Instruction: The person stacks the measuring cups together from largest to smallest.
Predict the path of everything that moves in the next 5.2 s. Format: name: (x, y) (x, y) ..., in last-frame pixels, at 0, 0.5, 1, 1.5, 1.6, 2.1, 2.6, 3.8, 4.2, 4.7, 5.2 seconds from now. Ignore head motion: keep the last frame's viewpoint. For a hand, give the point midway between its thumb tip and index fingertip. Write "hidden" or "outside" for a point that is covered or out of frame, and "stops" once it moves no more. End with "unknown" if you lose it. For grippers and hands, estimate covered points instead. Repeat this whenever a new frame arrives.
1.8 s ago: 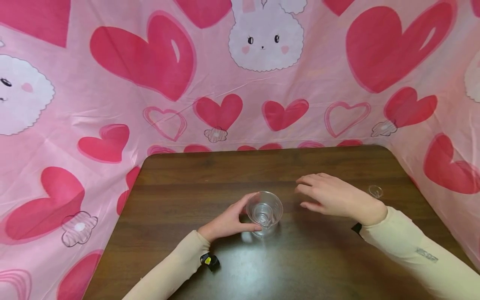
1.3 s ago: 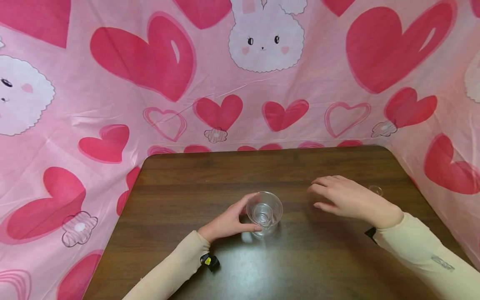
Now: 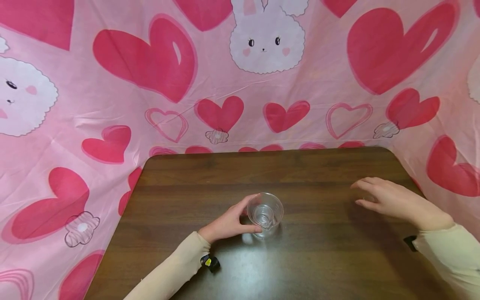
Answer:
small clear plastic measuring cup: (373, 195) (373, 195) (373, 196) (374, 194) (373, 194) (374, 194) (371, 198) (354, 200) (348, 202) (343, 201) (336, 197)
right hand: (357, 200) (372, 202) (380, 200) (381, 197) (381, 196) (381, 196) (379, 199) (362, 202) (356, 203) (352, 203) (344, 200)

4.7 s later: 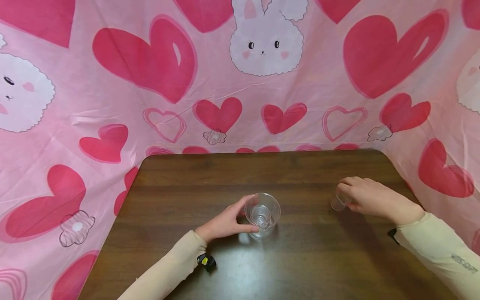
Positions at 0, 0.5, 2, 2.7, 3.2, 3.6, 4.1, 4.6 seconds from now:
small clear plastic measuring cup: (340, 201) (334, 198) (309, 198) (294, 198) (287, 197) (280, 194) (272, 202) (263, 208)
right hand: (347, 203) (340, 200) (315, 198) (299, 196) (290, 195) (282, 195) (275, 202) (268, 205)

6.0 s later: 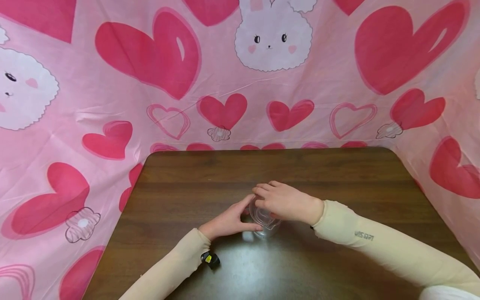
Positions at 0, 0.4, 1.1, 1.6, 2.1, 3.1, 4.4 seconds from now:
right hand: (266, 212) (265, 211) (263, 213) (264, 212) (265, 212) (273, 207) (283, 202)

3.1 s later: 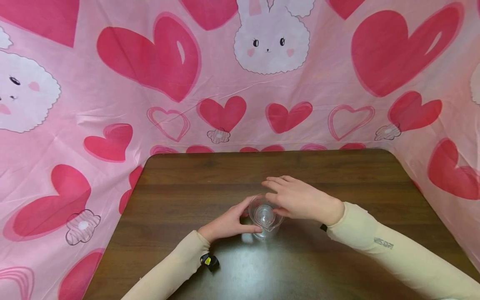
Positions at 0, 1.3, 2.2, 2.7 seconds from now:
right hand: (272, 208) (282, 203) (288, 197) (290, 199)

